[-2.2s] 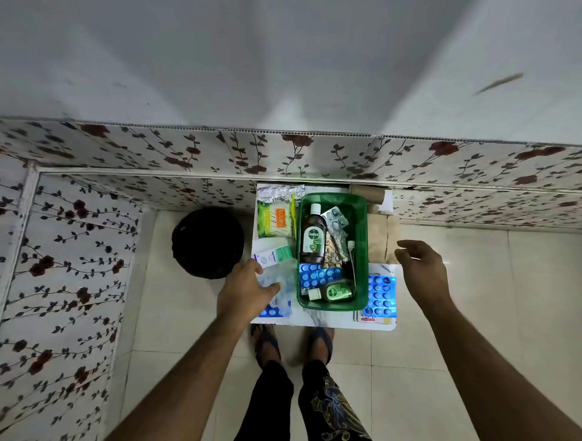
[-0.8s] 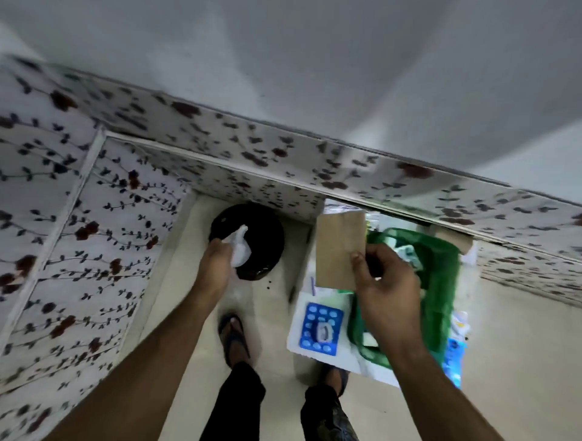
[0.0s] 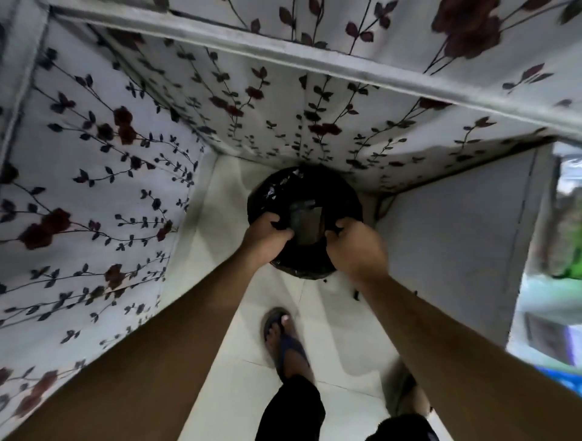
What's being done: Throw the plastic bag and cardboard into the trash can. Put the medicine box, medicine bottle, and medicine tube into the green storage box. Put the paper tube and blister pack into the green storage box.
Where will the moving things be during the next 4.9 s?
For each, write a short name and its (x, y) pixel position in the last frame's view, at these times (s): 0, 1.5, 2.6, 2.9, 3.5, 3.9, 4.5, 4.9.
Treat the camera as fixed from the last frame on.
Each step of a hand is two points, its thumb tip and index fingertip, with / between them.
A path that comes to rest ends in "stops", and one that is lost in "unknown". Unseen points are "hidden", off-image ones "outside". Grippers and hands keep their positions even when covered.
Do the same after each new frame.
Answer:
white and green medicine box: (555, 338) outside outside outside stops
left hand: (293, 230)/(282, 219) outside outside outside outside outside outside outside
right hand: (333, 228)/(336, 228) outside outside outside outside outside outside outside

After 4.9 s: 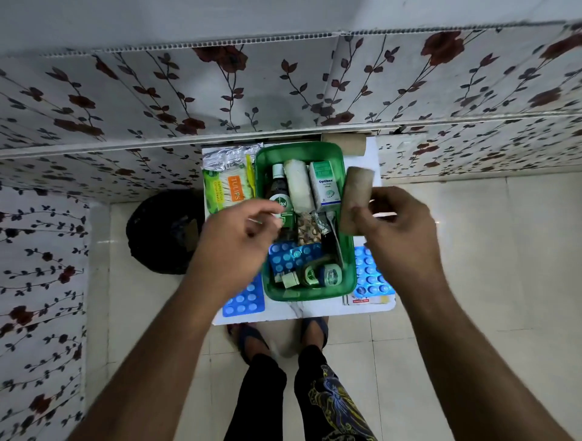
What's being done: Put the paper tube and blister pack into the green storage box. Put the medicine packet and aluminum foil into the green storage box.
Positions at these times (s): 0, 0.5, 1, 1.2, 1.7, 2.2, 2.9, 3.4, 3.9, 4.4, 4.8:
brown paper tube: (356, 200) (277, 261) stops
brown paper tube: (344, 143) (344, 143) (344, 143) (344, 143) (344, 143) (344, 143) (344, 143) (344, 143) (344, 143) (339, 142) (359, 150)
blue blister pack: (245, 298) (245, 298) (245, 298) (245, 298) (239, 289) (223, 244) (325, 264) (306, 245) stops
white medicine tube: (365, 223) (365, 223) (365, 223) (365, 223) (366, 219) (377, 197) (372, 208) (288, 190) (267, 196) stops
yellow-green cotton swab packet: (229, 189) (229, 189) (229, 189) (229, 189) (229, 189) (229, 189) (229, 189) (229, 189) (229, 189) (235, 192) (195, 187)
left hand: (264, 222)/(275, 214) (210, 266)/(221, 255) (217, 264)/(225, 256) (217, 269)/(223, 260) (241, 293)/(226, 268) (222, 230)/(221, 208) (315, 249)/(309, 240) (225, 220)/(232, 209) (218, 212)/(208, 184) (237, 215)/(222, 174) (222, 212)/(187, 168)
right hand: (348, 207)/(349, 212) (270, 248)/(284, 253) (279, 261)/(281, 234) (283, 251)/(291, 233) (359, 227)/(360, 210) (372, 207)/(381, 197) (368, 212)/(373, 201) (275, 185)/(288, 190) (365, 148)/(357, 137) (345, 149)/(348, 128) (358, 160)/(368, 151)

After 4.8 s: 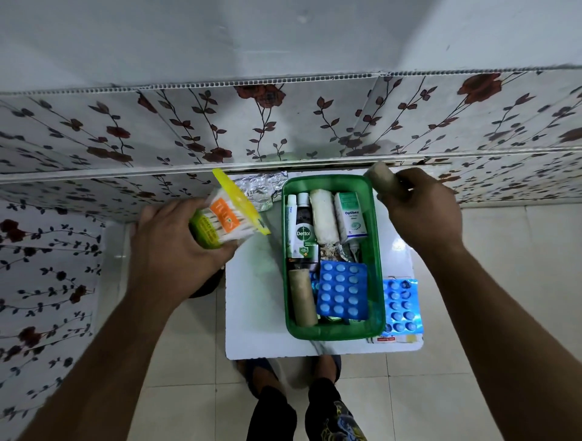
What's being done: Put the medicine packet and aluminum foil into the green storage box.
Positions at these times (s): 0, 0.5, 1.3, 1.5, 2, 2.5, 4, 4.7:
brown paper tube: (387, 182) (416, 216) (356, 266) (328, 290) (324, 294) (324, 294) (324, 294) hidden
blue blister pack: (401, 306) (401, 306) (401, 306) (401, 306) (401, 306) (398, 306) (427, 279) (424, 277)
yellow-green cotton swab packet: (224, 218) (329, 212) stops
silver aluminum foil strip: (262, 188) (262, 188) (262, 188) (262, 188) (262, 188) (256, 189) (356, 280) (357, 288)
left hand: (250, 244)/(216, 198) (326, 231)/(313, 196) (324, 229)/(319, 193) (277, 221)/(278, 195) (248, 248)/(254, 229) (263, 198)/(227, 180) (350, 245)/(369, 216) (345, 265)/(343, 243)
right hand: (386, 192)/(396, 183) (413, 223)/(422, 213) (352, 259)/(361, 276) (327, 271)/(340, 292) (338, 283)/(337, 251) (397, 304)/(415, 277) (456, 268)/(463, 266) (454, 265)/(461, 262)

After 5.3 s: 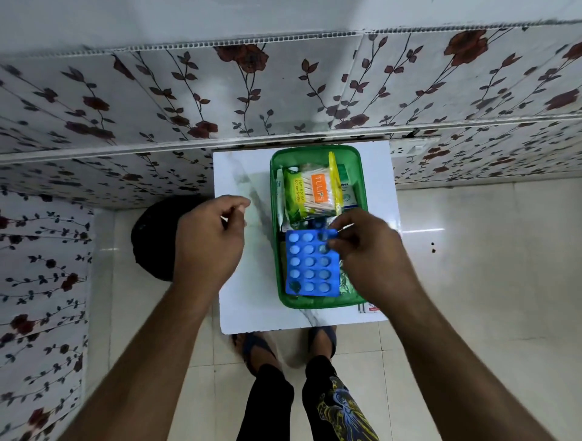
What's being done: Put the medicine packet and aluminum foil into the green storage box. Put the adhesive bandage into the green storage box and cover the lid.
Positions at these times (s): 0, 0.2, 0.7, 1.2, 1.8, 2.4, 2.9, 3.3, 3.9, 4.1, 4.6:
blue blister pack: (313, 262) (304, 264) (302, 270) (302, 270) (302, 270) (302, 270) (302, 270) (302, 270) hidden hidden hidden
Hansaplast bandage pack: (373, 307) (373, 307) (373, 307) (401, 279) (331, 187) (313, 190) (308, 193) (302, 191) stops
Hansaplast bandage pack: hidden hidden hidden hidden (403, 279) (385, 280) (424, 260) (325, 245) (300, 259) (329, 259) (329, 259)
green storage box: (320, 227) (320, 227) (320, 227) (320, 227) (320, 227) (320, 227) (320, 227) (320, 227) (320, 227) (320, 227) (351, 217)
left hand: (237, 205)/(250, 199) (234, 220)/(246, 215) (246, 217)/(261, 212) (354, 194)/(367, 188) (312, 171)/(316, 141) (316, 209)/(299, 173) (308, 201)/(290, 168) (260, 201)/(260, 180) (243, 223)/(247, 204) (256, 236)/(260, 226) (283, 239)/(278, 247)
right hand: (334, 244)/(329, 234) (318, 255)/(317, 222) (384, 244)/(399, 224) (402, 271)/(410, 263) (421, 208)/(427, 200) (383, 280)/(406, 257) (442, 251)/(445, 245) (335, 243)/(339, 226) (328, 249)/(341, 210) (362, 244)/(369, 228) (408, 238)/(409, 246)

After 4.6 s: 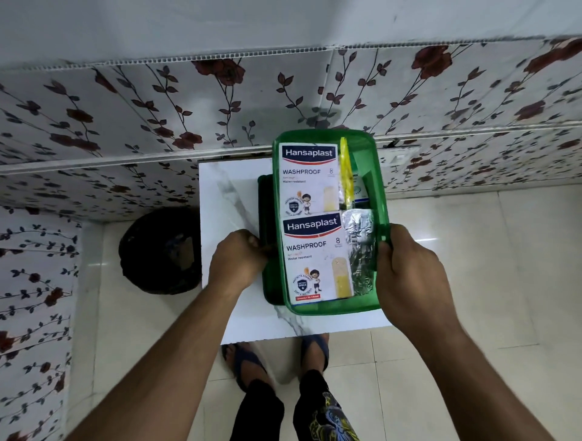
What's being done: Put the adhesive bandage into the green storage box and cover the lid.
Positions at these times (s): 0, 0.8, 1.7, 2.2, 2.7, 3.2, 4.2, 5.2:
green storage box: (331, 223) (301, 238) (291, 239) (289, 239) (289, 239) (290, 239) (291, 249) (289, 249)
green lid with yellow label: (270, 238) (262, 210) (291, 234) (289, 237) (289, 236) (289, 234) (288, 245) (288, 245)
left hand: (267, 247)/(262, 255) (296, 232)/(278, 241) (268, 226)/(247, 194) (252, 159)/(250, 160) (253, 147)/(269, 154) (262, 237)/(255, 204) (256, 310)/(256, 281) (244, 209)/(262, 216)
right hand: (386, 243)/(387, 250) (334, 248)/(327, 246) (328, 241)/(335, 216) (332, 174)/(333, 171) (327, 160)/(309, 170) (317, 245)/(320, 228) (310, 309)/(316, 275) (332, 223)/(312, 215)

